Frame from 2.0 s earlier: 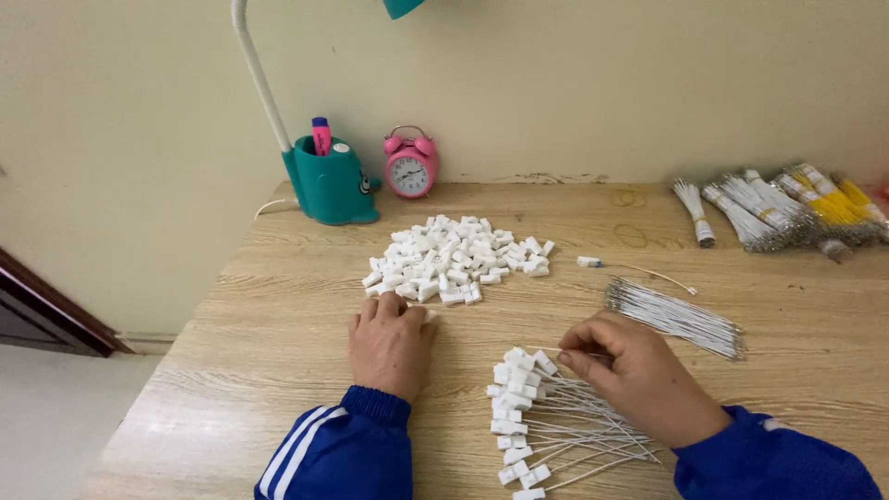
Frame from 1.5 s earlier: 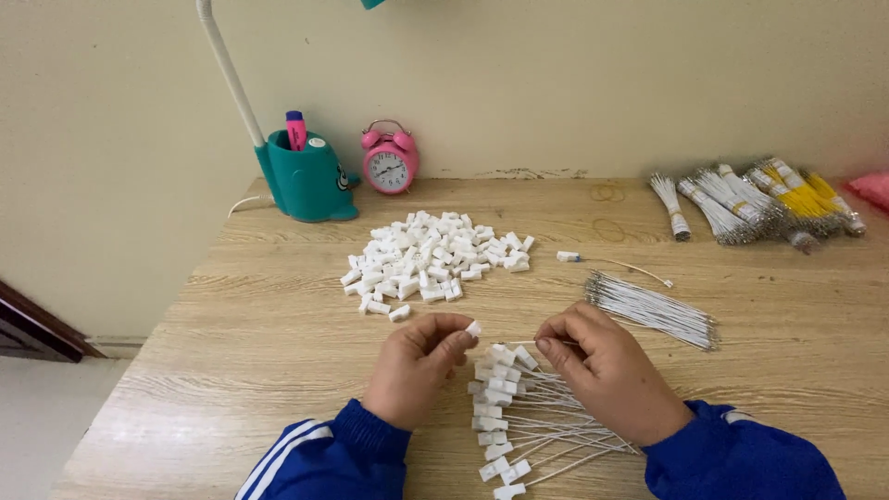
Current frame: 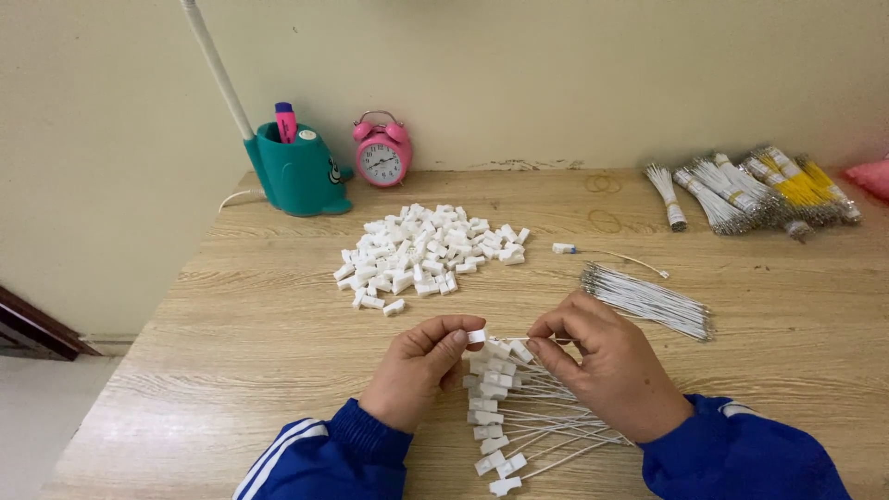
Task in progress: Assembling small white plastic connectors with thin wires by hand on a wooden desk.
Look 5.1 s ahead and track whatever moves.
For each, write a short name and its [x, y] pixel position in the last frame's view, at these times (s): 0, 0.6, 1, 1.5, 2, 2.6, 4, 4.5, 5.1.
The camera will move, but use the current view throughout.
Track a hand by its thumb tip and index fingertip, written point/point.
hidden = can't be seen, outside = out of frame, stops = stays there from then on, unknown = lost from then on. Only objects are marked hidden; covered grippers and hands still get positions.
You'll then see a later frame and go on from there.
white plastic connector: [476, 336] [480, 340] [482, 343] [487, 344] [486, 344] [488, 344] [496, 349] hidden hidden
white plastic connector: hidden hidden hidden hidden hidden hidden hidden [396, 304] [428, 313]
left hand: [464, 334]/[481, 324] [466, 337]/[486, 329] [469, 339]/[488, 330] [474, 341]/[491, 332] [474, 341]/[489, 333] [477, 342]/[484, 336] [488, 348]/[489, 343] [389, 320]/[388, 292] [412, 319]/[407, 309]
right hand: [532, 346]/[534, 343] [532, 345]/[533, 342] [528, 348]/[525, 338] [526, 350]/[523, 344] [525, 349]/[523, 345] [525, 351]/[525, 353] [518, 351]/[516, 359] [536, 331]/[539, 335] [615, 314]/[618, 329]

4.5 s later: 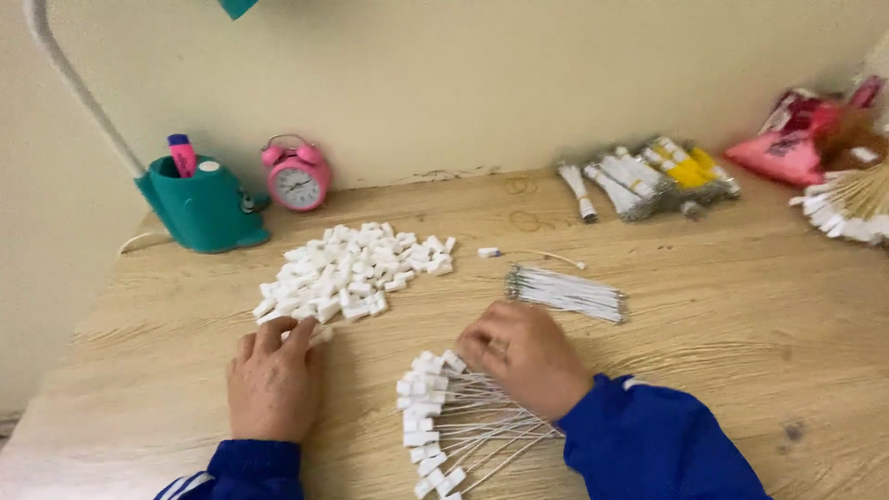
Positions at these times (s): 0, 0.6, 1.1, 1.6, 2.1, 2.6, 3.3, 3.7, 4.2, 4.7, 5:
white plastic connector: [322, 335] [354, 340] [387, 345] [387, 347] [396, 348] [393, 346] [399, 347] [410, 352] [412, 356] hidden hidden
thin white wire: hidden hidden [487, 316] [433, 352] [448, 342] [448, 341] [431, 352] [438, 354] [441, 358] hidden hidden
left hand: [316, 352]/[312, 323] [340, 348]/[335, 338] [384, 351]/[392, 328] [381, 353]/[378, 324] [380, 352]/[389, 330] [378, 349]/[385, 333] [384, 351]/[391, 335] [398, 360]/[398, 343] [399, 359]/[401, 343] [293, 359]/[311, 326] [305, 347]/[300, 341]
right hand: [460, 342]/[465, 346] [540, 311]/[545, 325] [495, 324]/[495, 325] [434, 355]/[432, 353] [435, 350]/[436, 347] [433, 348]/[432, 346] [425, 354]/[430, 357] [424, 355]/[428, 358] [419, 359]/[425, 361] [470, 322]/[473, 322] [532, 304]/[536, 306]

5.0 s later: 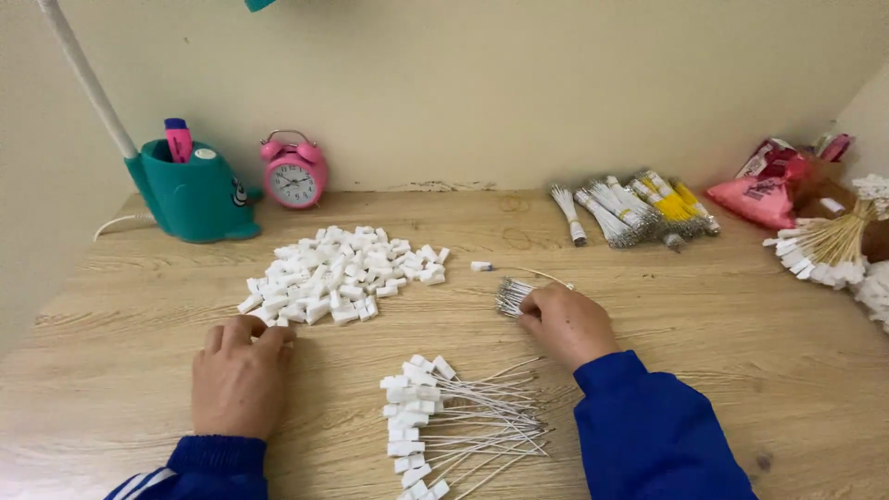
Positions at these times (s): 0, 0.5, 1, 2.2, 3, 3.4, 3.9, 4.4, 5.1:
white plastic connector: hidden [356, 341] [386, 356] [392, 371] [393, 358] [400, 363] [404, 368] [410, 374] hidden
thin white wire: hidden hidden [443, 343] [456, 367] [457, 348] [453, 358] [456, 362] [456, 371] hidden
left hand: [290, 346]/[285, 339] [355, 351]/[360, 339] [376, 359]/[391, 346] [375, 352]/[401, 360] [380, 361]/[398, 347] [386, 366]/[404, 352] [392, 370]/[403, 356] [395, 375]/[406, 366] [276, 339]/[259, 315]
right hand: [523, 318]/[525, 321] [523, 303]/[526, 311] [450, 346]/[447, 348] [433, 371]/[436, 379] [450, 351]/[451, 355] [441, 360]/[447, 370] [440, 364]/[445, 370] [432, 372]/[438, 384] [449, 359]/[446, 361]

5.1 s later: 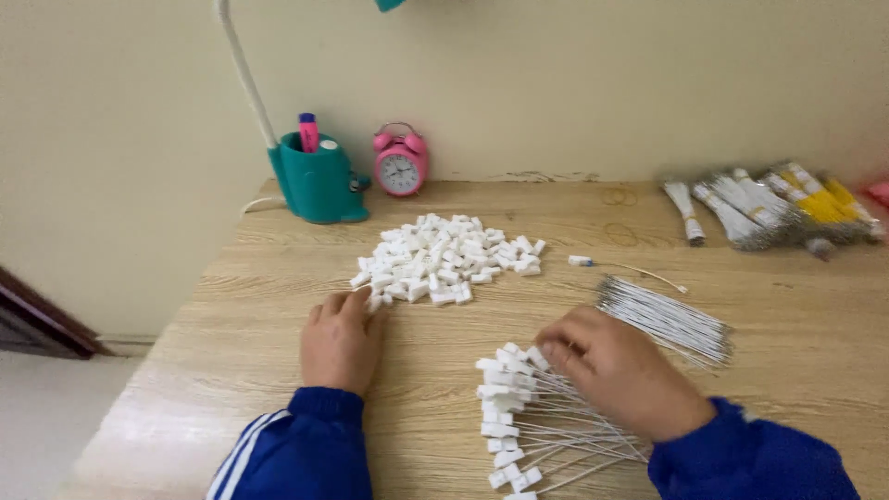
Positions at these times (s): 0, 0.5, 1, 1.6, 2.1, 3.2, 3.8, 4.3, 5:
white plastic connector: hidden [377, 308] [433, 309] [511, 356] [494, 343] [500, 346] stops
thin white wire: hidden hidden hidden [524, 353] [561, 345] [569, 349] [563, 350] stops
left hand: [381, 312]/[367, 289] [364, 313]/[367, 303] [428, 317]/[440, 292] [515, 370]/[521, 343] [485, 347]/[500, 324] [488, 351]/[500, 333] [486, 348]/[499, 332] [487, 352]/[495, 337] [490, 354]/[494, 340]
right hand: [546, 347]/[542, 350] [615, 330]/[623, 335] [625, 298]/[630, 309] [523, 362]/[520, 359] [554, 344]/[554, 357] [549, 351]/[554, 362] [543, 354]/[549, 358] [538, 355]/[542, 360] [538, 352]/[541, 358]

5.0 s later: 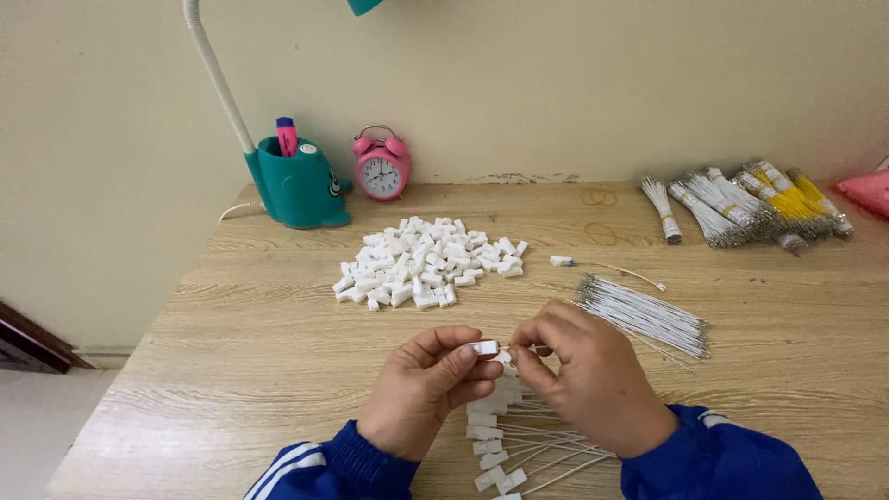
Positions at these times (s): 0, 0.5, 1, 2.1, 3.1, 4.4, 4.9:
white plastic connector: [485, 347] [476, 343] [477, 345] [462, 374] hidden hidden hidden
thin white wire: [539, 349] [537, 349] [538, 349] [514, 365] hidden hidden hidden
bunch of wired connectors: [528, 429] [528, 429] [528, 429] [528, 429] [528, 429] [485, 436] [530, 422]
white connector with wire attached: hidden hidden hidden hidden [401, 458] [496, 329] [493, 348]
left hand: [472, 353]/[476, 339] [464, 348]/[469, 335] [463, 349]/[471, 334] [363, 313]/[369, 287] [394, 316]/[388, 304] [493, 337]/[485, 342] [507, 379]/[491, 382]
right hand: [517, 350]/[521, 354] [515, 353]/[521, 357] [519, 353]/[525, 357] [501, 365]/[501, 360] [607, 319]/[615, 319] [477, 457]/[482, 386] [570, 372]/[563, 338]

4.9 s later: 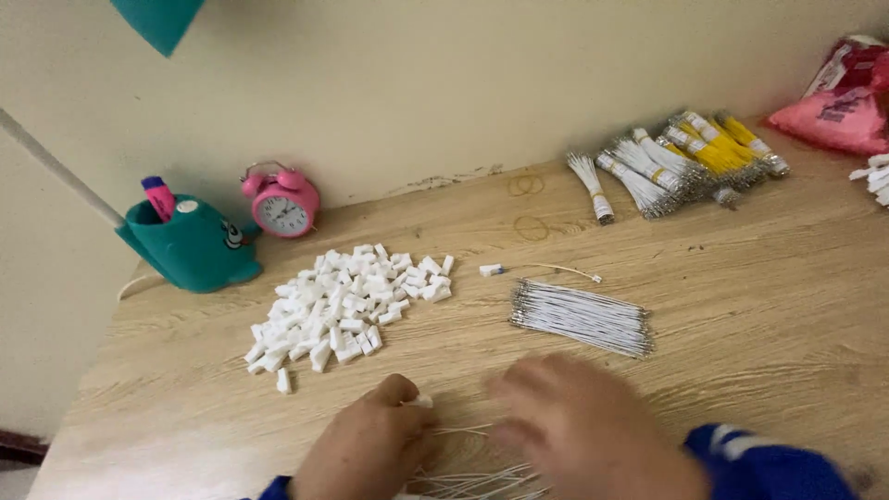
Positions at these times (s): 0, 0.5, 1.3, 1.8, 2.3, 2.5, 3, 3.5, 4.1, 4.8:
white plastic connector: hidden hidden [362, 402] [411, 410] [399, 377] [387, 375] [379, 385] [382, 382] [381, 385] [384, 370]
thin white wire: hidden hidden hidden hidden [441, 354] [392, 367] [393, 377] [376, 377] [396, 369] [421, 365]
bunch of wired connectors: [469, 485] [440, 484] stops
white connector with wire attached: [422, 403] [417, 457] stops
left hand: [438, 440]/[424, 445] [327, 378]/[341, 362] [372, 409]/[349, 416] [413, 420]/[421, 402] [395, 383]/[405, 358] [389, 382]/[390, 349] [394, 391]/[388, 378] [386, 395]/[377, 357] [381, 389]/[374, 368] [375, 376]/[382, 355]
right hand: [494, 432]/[486, 387] outside/[385, 493] [528, 337]/[539, 342] [522, 307]/[535, 318] [442, 361]/[445, 360] [401, 372]/[396, 370] [398, 374]/[398, 376] [390, 389]/[392, 394] [401, 371]/[400, 371] [416, 372]/[417, 375]

